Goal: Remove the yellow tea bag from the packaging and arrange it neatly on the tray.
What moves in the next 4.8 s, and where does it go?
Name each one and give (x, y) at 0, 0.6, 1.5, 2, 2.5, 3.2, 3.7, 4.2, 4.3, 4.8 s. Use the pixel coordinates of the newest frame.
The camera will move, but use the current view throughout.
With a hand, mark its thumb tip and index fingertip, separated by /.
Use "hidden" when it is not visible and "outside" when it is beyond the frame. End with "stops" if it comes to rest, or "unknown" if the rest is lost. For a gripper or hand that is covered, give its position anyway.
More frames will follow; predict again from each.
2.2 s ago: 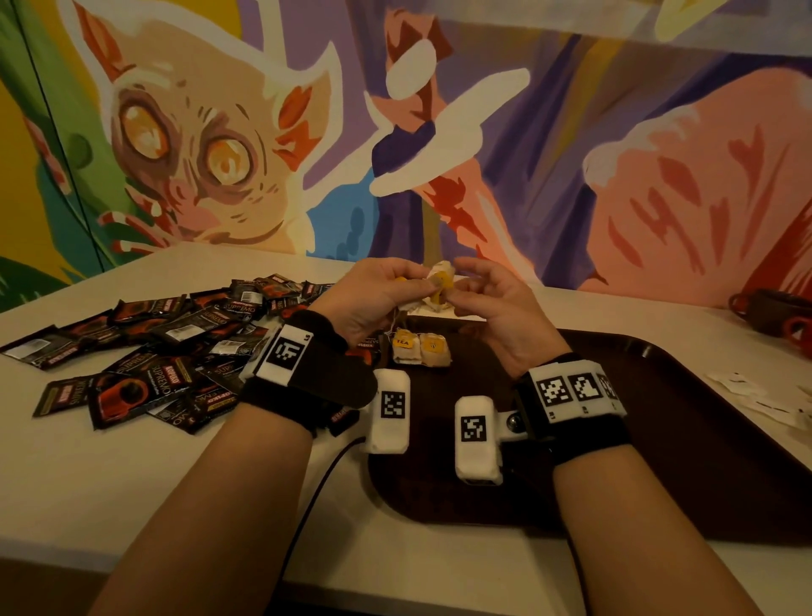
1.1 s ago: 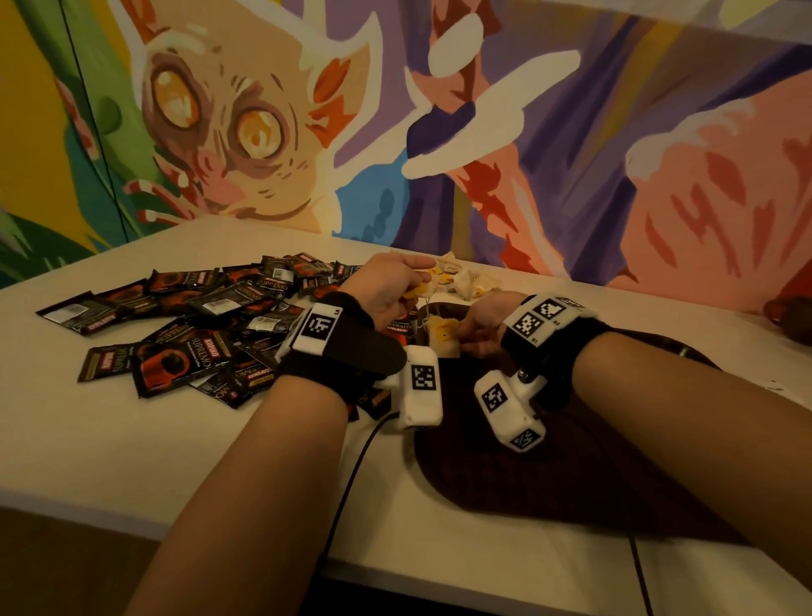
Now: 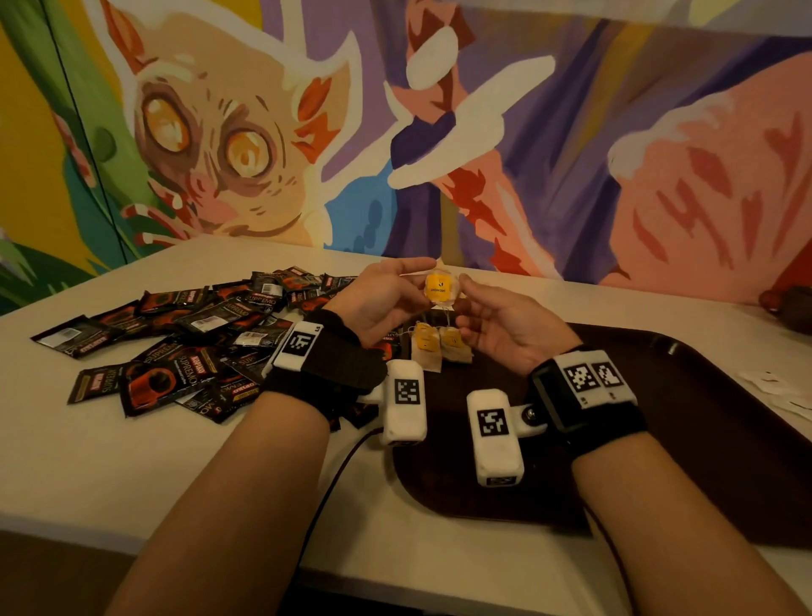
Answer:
tea bag with yellow tag: (440, 287) (459, 301) (451, 292) (459, 326) (454, 347) stops
bunch of yellow-tagged tea bags: (446, 282) (446, 282) (446, 282) (446, 282) (446, 282) (446, 282) (455, 276) (463, 271) (469, 262) (481, 211)
left hand: (424, 304)/(439, 262) (437, 280)/(450, 263) (438, 307)/(449, 282) (433, 298)/(429, 310) (428, 292)/(427, 306) (415, 222)/(422, 229) unknown
right hand: (456, 280)/(451, 288) (467, 303)/(472, 289) (454, 302)/(449, 291) (467, 326)/(458, 321) (464, 355)/(466, 355) (476, 276)/(483, 271) unknown

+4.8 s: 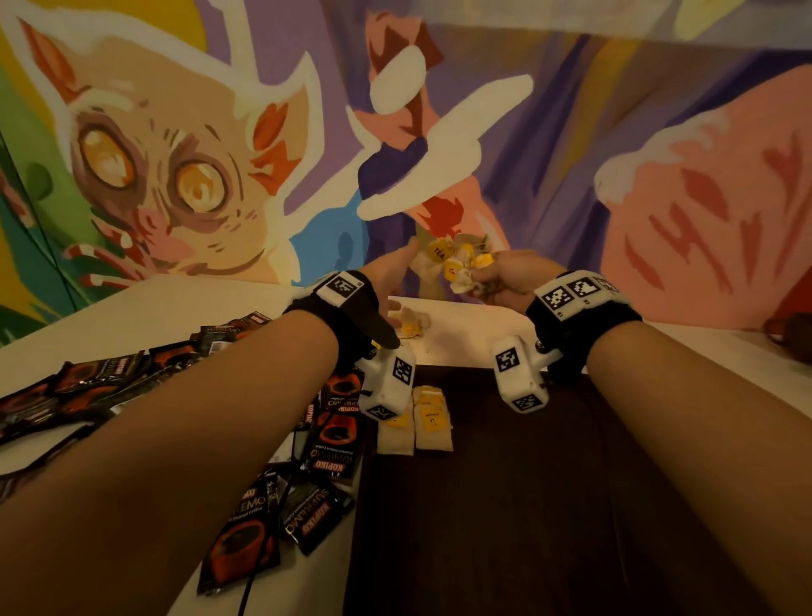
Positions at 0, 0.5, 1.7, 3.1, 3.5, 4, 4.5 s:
bunch of yellow-tagged tea bags: (454, 260) (451, 341) (385, 368) (316, 358) (348, 407) (377, 437) (385, 435)
tea bag with yellow tag: hidden hidden (475, 376) (480, 401) (478, 399) (447, 400) (454, 393)
left hand: (421, 237)/(413, 264) (469, 287)/(473, 287) (392, 349)/(387, 315) (287, 281)/(335, 291) (373, 307)/(396, 347) (432, 392)/(455, 359) (441, 387)/(450, 367)
right hand: (467, 276)/(468, 269) (451, 344)/(436, 328) (479, 378)/(485, 328) (486, 370)/(479, 364) (480, 367)/(473, 362) (465, 401)/(438, 354) (453, 406)/(433, 368)

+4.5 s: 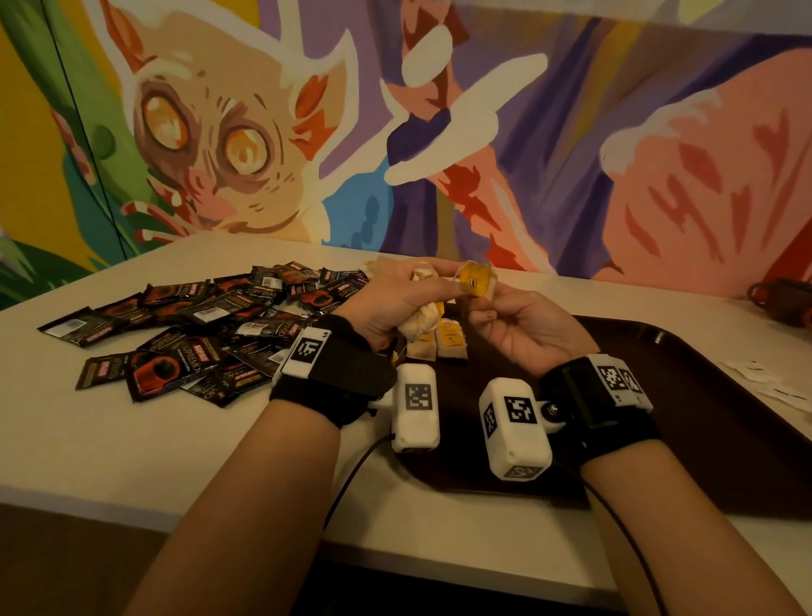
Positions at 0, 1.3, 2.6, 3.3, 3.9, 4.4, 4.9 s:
bunch of yellow-tagged tea bags: (422, 312) (381, 274) (422, 292) (402, 275) (428, 306) (420, 286) (416, 293)
tea bag with yellow tag: (476, 281) (419, 337) (421, 345) stops
tea bag with yellow tag: hidden hidden (455, 277) (515, 258) (491, 278) (468, 258) (438, 258)
left hand: (464, 288)/(471, 273) (381, 220)/(393, 242) (440, 256)/(453, 259) (408, 229)/(409, 248) (461, 276)/(480, 263) (459, 291)/(471, 255) (441, 262)/(446, 267)
right hand: (473, 303)/(459, 271) (428, 335)/(428, 329) (467, 277)/(467, 280) (513, 263)/(503, 261) (477, 274)/(464, 254) (444, 263)/(466, 224) (456, 265)/(480, 211)

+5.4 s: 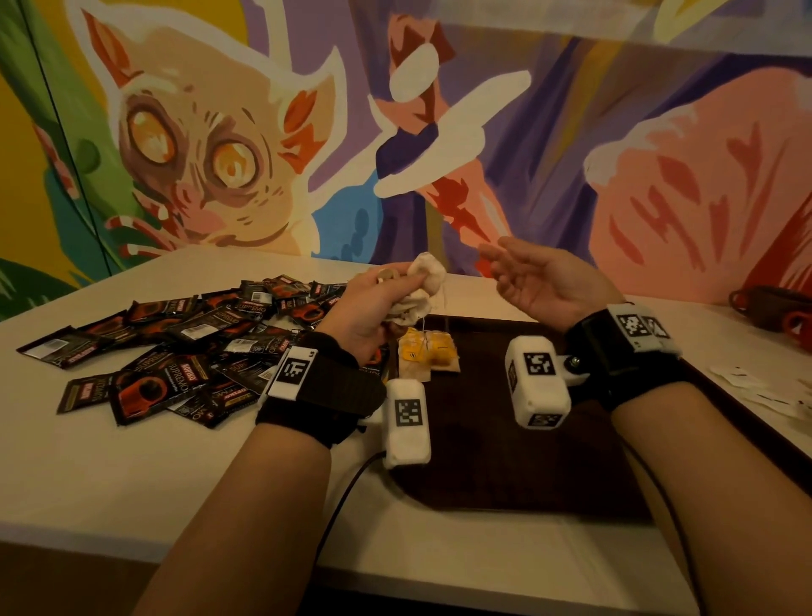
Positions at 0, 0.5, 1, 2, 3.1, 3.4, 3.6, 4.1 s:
bunch of yellow-tagged tea bags: (409, 306) (401, 301) (386, 293) (393, 294) (389, 294) (392, 294) (399, 292) (399, 294)
tea bag with yellow tag: (428, 271) (426, 266) (406, 260) (418, 276) (440, 357) stops
left hand: (422, 274)/(432, 274) (424, 262)/(429, 265) (400, 254)/(402, 259) (410, 275)/(424, 286) (390, 266)/(380, 278) (393, 263)/(384, 275) (393, 250)/(397, 269) (410, 256)/(416, 264)
right hand: (503, 241)/(493, 240) (428, 353)/(402, 319) (504, 309)/(483, 295) (431, 279)/(408, 253) (458, 352)/(447, 349) (453, 359)/(450, 347) (449, 353)/(442, 345) (466, 252)/(452, 275)

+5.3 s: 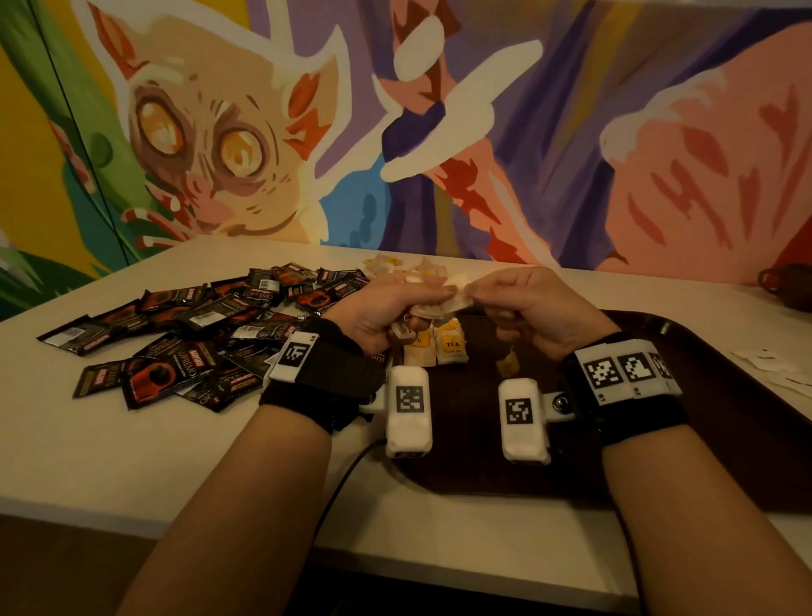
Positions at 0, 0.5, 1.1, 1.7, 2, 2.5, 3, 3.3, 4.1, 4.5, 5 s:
bunch of yellow-tagged tea bags: (409, 320) (406, 294) (404, 286) (395, 292) (386, 283) (359, 264) (367, 268) (376, 274) (433, 297) (424, 299) (403, 296)
tea bag with yellow tag: (447, 297) (432, 271) (432, 264) (423, 259) (418, 285) (414, 356) stops
tea bag with yellow tag: hidden hidden hidden hidden hidden hidden hidden hidden (459, 284) (474, 263) (498, 263)
left hand: (451, 289)/(458, 293) (431, 267)/(440, 267) (424, 266)/(427, 257) (425, 261)/(429, 252) (417, 252)/(415, 246) (373, 220)/(372, 241) (380, 218)/(376, 243) (372, 213)/(391, 242) (441, 260)/(465, 272) (440, 266)/(448, 268) (424, 236)/(414, 278)
right hand: (467, 288)/(461, 298) (557, 233)/(541, 230) (489, 260)/(480, 238) (435, 253)/(451, 229) (439, 280)/(439, 278) (421, 349)/(420, 344) (420, 343)/(429, 331) (425, 327)/(430, 324) (456, 271)/(453, 272) (479, 270)/(481, 263) (498, 257)/(494, 250)

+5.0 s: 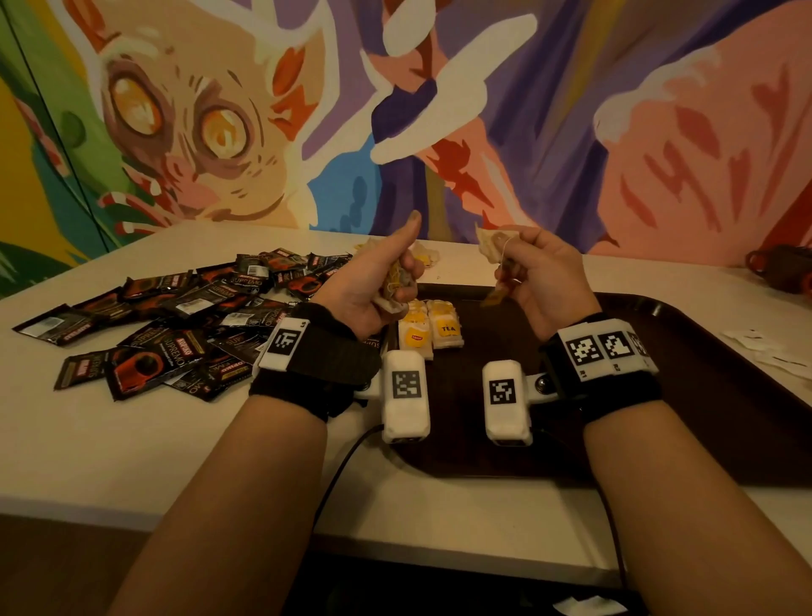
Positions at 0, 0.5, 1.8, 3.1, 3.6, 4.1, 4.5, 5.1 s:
bunch of yellow-tagged tea bags: (398, 279) (405, 300) (382, 279) (404, 255) (406, 257) (404, 254) (399, 252) (391, 269)
tea bag with yellow tag: (495, 245) (457, 265) (408, 238) (440, 266) (446, 271) (447, 272) (448, 306) (457, 335)
left hand: (420, 216)/(410, 260) (451, 237)/(453, 261) (395, 245)/(402, 227) (443, 269)/(419, 217) (437, 274)/(427, 230) (439, 265)/(420, 219) (437, 250)/(418, 223) (421, 239)/(410, 231)
right hand: (495, 238)/(491, 231) (457, 259)/(453, 243) (541, 225)/(530, 209) (444, 274)/(413, 225) (445, 286)/(437, 270) (441, 265)/(429, 252) (451, 300)/(452, 294) (462, 328)/(457, 328)

